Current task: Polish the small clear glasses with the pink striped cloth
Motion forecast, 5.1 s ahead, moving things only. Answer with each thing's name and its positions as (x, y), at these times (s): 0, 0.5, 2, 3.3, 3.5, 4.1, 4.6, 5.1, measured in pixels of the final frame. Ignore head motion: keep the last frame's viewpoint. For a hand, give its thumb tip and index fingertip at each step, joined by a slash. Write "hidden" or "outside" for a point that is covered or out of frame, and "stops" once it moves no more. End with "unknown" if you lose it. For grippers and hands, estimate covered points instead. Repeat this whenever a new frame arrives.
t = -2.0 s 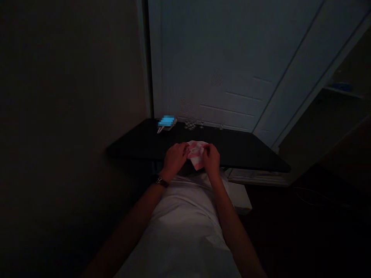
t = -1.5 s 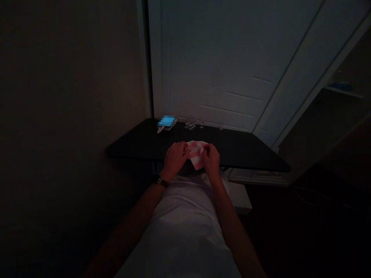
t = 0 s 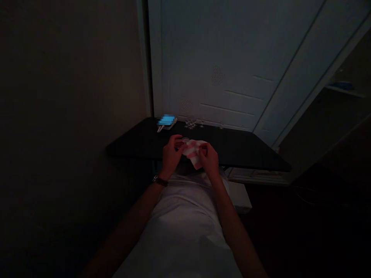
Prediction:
small clear glasses: (184, 143) (187, 143) (194, 149) stops
left hand: (186, 146)/(183, 137) (189, 151)/(187, 139) (196, 154)/(197, 149) (194, 153)/(194, 148) (194, 152)/(194, 148) stops
right hand: (202, 150)/(200, 147) (202, 149)/(202, 147) (207, 147)/(207, 144) (201, 152)/(199, 148) (203, 152)/(200, 148) (204, 148)/(201, 147) (199, 153)/(195, 151) (199, 153)/(194, 151)

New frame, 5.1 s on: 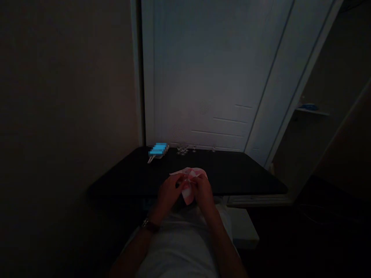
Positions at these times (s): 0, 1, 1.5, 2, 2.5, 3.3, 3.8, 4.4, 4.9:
right hand: (193, 183)/(188, 181) (192, 181)/(187, 181) (194, 178)/(189, 178) (193, 181)/(189, 179) (194, 179)/(190, 176) (195, 181)/(191, 181) (195, 180)/(192, 179) (194, 181)/(190, 179) (199, 178)/(194, 175)

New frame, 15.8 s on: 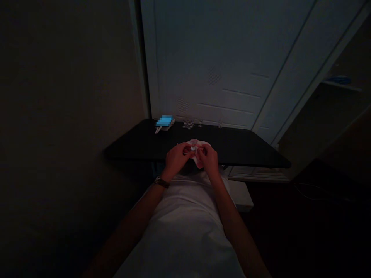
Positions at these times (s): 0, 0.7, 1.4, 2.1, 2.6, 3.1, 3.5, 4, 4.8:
right hand: (200, 150)/(198, 149) (200, 149)/(198, 148) (201, 149)/(198, 148) (200, 149)/(197, 148) (200, 148)/(198, 147) (200, 149)/(197, 148) (204, 147)/(201, 146) (207, 146)/(204, 145) (205, 148)/(202, 148)

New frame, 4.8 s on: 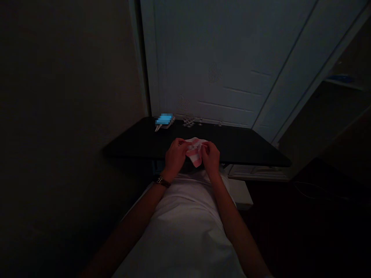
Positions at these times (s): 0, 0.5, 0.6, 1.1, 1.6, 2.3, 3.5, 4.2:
left hand: (187, 149)/(192, 144) (187, 147)/(188, 139) (187, 146)/(187, 138) (189, 146)/(188, 141) (190, 150)/(191, 143) (190, 146)/(189, 139) (193, 151)/(192, 142) (192, 151)/(191, 143)
right hand: (205, 147)/(202, 146) (204, 147)/(200, 146) (204, 147)/(200, 147) (203, 148)/(200, 148) (203, 148)/(200, 149) (200, 149)/(197, 149) stops

